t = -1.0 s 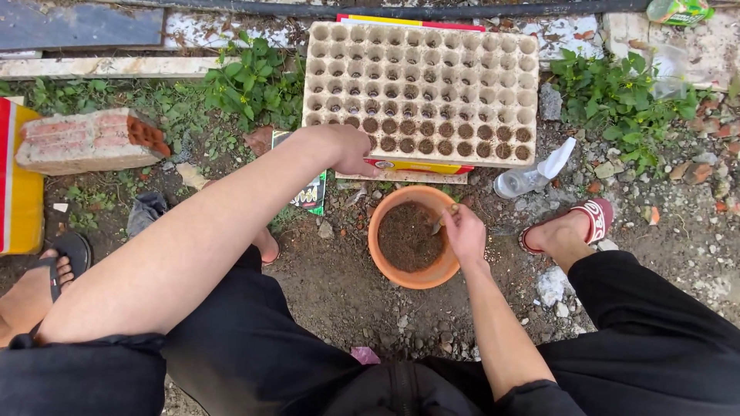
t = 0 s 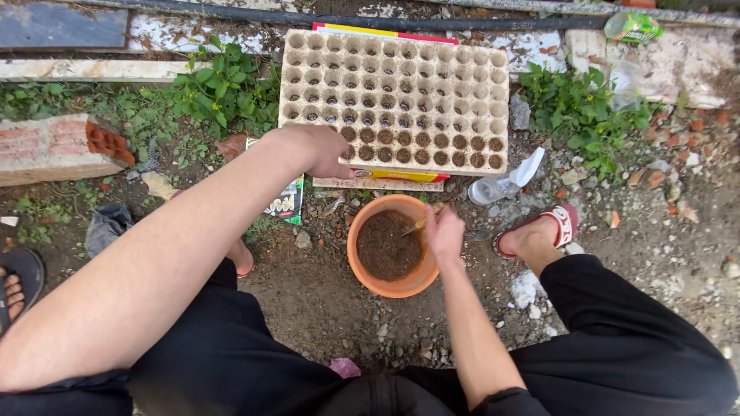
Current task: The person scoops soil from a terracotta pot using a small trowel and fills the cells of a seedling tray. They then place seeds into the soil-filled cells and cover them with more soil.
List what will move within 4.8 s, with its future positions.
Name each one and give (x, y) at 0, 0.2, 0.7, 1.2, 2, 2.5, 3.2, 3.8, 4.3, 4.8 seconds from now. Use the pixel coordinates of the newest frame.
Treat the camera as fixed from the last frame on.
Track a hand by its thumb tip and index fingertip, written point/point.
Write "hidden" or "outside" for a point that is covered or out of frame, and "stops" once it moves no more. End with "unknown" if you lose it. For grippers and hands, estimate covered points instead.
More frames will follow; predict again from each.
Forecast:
small trowel with wooden handle: (417, 226) (412, 221) (417, 225) (423, 228) (418, 225) (411, 223) (418, 223) (396, 232) (402, 233) (412, 230)
left hand: (349, 177)/(335, 158) (351, 180)/(330, 160) (345, 178)/(326, 162) (351, 180)/(330, 165) (348, 179)/(333, 161) (348, 178)/(335, 158) (349, 179)/(332, 164) (347, 180)/(330, 164) (345, 186)/(329, 168) (338, 179)/(317, 168)
right hand: (421, 209)/(430, 224) (417, 214)/(417, 221) (421, 221)/(425, 224) (436, 219)/(439, 225) (438, 223)/(433, 228) (430, 220)/(426, 219) (438, 216)/(433, 217) (415, 220)/(405, 223) (424, 224)/(414, 224) (435, 218)/(427, 222)

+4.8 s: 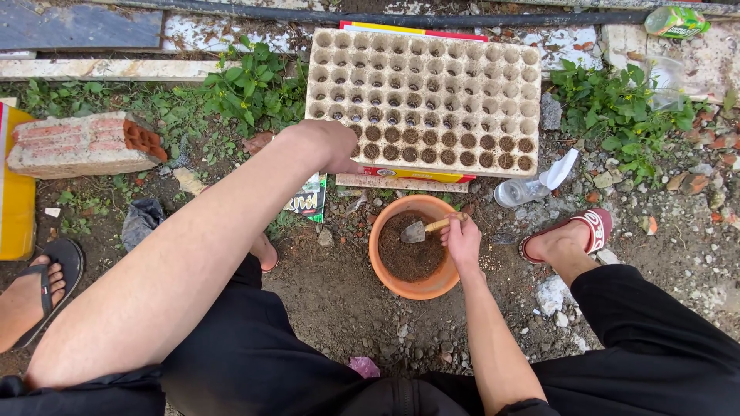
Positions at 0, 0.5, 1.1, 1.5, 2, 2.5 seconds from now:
small trowel with wooden handle: (430, 228) (417, 229) (411, 244) (413, 247) (446, 217) (392, 124)
left hand: (357, 174)/(337, 163) (301, 147)/(281, 149) (309, 140)/(290, 145) (311, 145)/(295, 141) (312, 144)/(293, 137) (298, 134)/(285, 123)
right hand: (454, 217)/(446, 220) (441, 219)/(431, 221) (433, 228)/(423, 232) (438, 229)/(427, 234) (483, 209)/(468, 209) (433, 128)/(418, 119)

